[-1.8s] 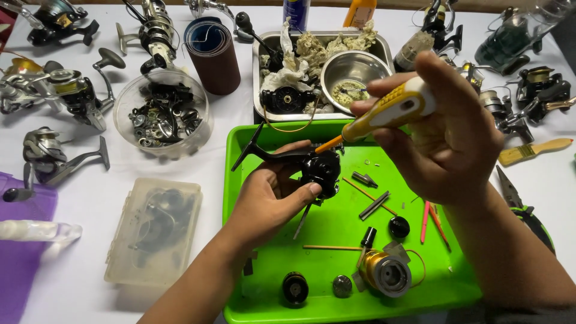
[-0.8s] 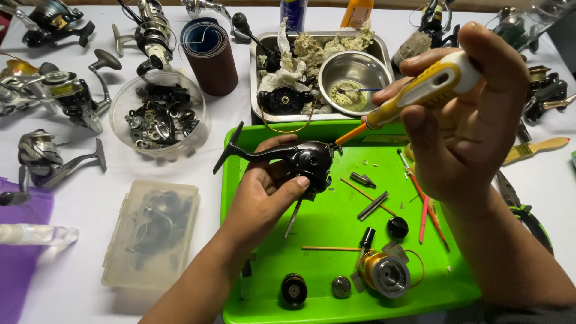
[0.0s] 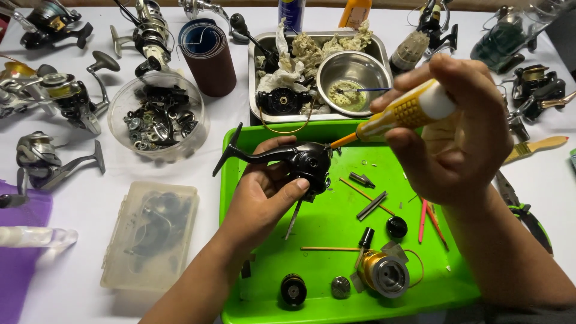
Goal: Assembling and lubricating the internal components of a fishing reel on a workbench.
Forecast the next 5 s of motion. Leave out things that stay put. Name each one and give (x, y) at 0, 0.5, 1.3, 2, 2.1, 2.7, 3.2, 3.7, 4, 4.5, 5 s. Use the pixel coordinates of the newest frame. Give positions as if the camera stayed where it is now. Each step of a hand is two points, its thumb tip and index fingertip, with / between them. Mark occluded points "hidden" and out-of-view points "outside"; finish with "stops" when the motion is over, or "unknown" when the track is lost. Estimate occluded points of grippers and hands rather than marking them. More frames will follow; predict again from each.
yellow and white screwdriver: (396, 116) (392, 116) (392, 112) (382, 114) (387, 121) (389, 123) (384, 111) (395, 115) (408, 105) (412, 121) (399, 126)
left hand: (304, 183)/(295, 143) (307, 186)/(302, 142) (303, 190)/(299, 143) (305, 190)/(300, 144) (305, 189)/(301, 144) (304, 189)/(300, 143) (305, 191)/(300, 143) (307, 194)/(304, 145) (307, 193)/(304, 144) (301, 185)/(295, 141) (301, 186)/(295, 141)
right hand: (397, 135)/(436, 67) (393, 130)/(433, 82) (412, 131)/(444, 70) (374, 131)/(412, 80) (376, 142)/(419, 94) (371, 138)/(417, 98) (382, 127)/(425, 61) (369, 135)/(435, 81) (382, 121)/(500, 50) (388, 138)/(467, 73) (380, 143)/(446, 83)

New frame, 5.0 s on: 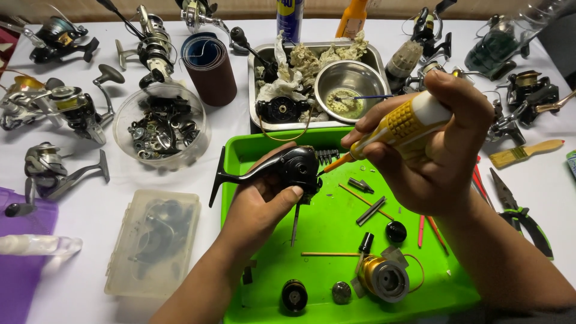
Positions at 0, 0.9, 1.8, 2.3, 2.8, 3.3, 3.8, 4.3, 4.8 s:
yellow and white screwdriver: (389, 131) (380, 135) (374, 134) (378, 139) (375, 135) (388, 139) (381, 131) (388, 139) (389, 134)
right hand: (372, 148)/(429, 91) (357, 158)/(420, 105) (389, 146)/(410, 92) (375, 158)/(414, 100) (384, 148)/(411, 90) (369, 164)/(413, 110) (386, 150)/(405, 88) (371, 161)/(411, 108) (394, 149)/(414, 96)

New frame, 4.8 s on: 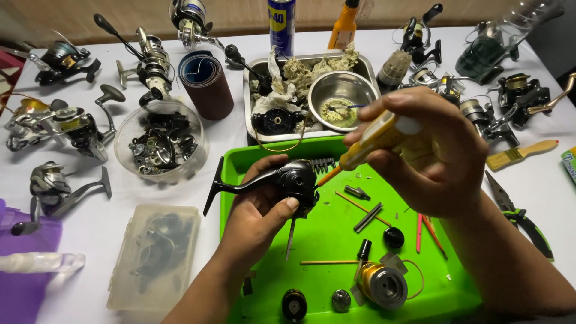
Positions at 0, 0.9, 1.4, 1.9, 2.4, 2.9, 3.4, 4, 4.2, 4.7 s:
black fishing reel body: (289, 181) (288, 181) (285, 180) (285, 178) (302, 191) (307, 197) (309, 204) (303, 195) stops
yellow and white screwdriver: (369, 144) (362, 143) (365, 144) (362, 147) (373, 128) (361, 140) (355, 152) (350, 150) (344, 147) (350, 140)
left hand: (296, 202)/(285, 161) (293, 200)/(283, 158) (291, 200)/(279, 162) (291, 199)/(277, 162) (306, 212)/(305, 170) (308, 218)/(308, 175) (309, 223)/(315, 181) (307, 215)/(305, 174) (306, 213)/(304, 173) (313, 215)/(305, 172)
right hand: (376, 158)/(390, 108) (371, 159)/(388, 110) (361, 167)/(388, 117) (348, 168)/(384, 122) (368, 144)/(414, 84) (359, 160)/(397, 104) (360, 172)/(386, 119) (345, 171)/(377, 126) (338, 168)/(368, 123) (343, 160)/(377, 105)

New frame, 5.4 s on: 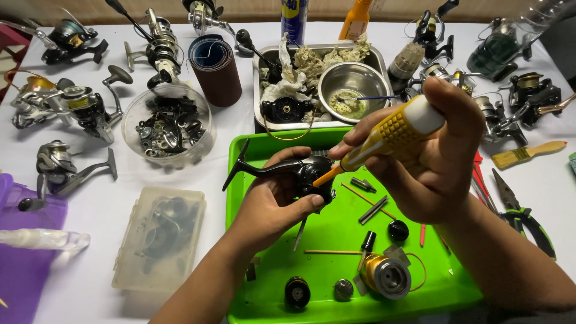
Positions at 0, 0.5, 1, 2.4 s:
black fishing reel body: (306, 173) (303, 171) (296, 166) (289, 173)
yellow and white screwdriver: (383, 140) (373, 148) (371, 146) (379, 189)
left hand: (321, 200)/(308, 155) (320, 196)/(307, 152) (314, 189)/(296, 147) (309, 191)/(294, 143)
right hand: (379, 164)/(427, 95) (364, 173)/(416, 120) (352, 171)/(408, 121) (385, 205)/(366, 183)

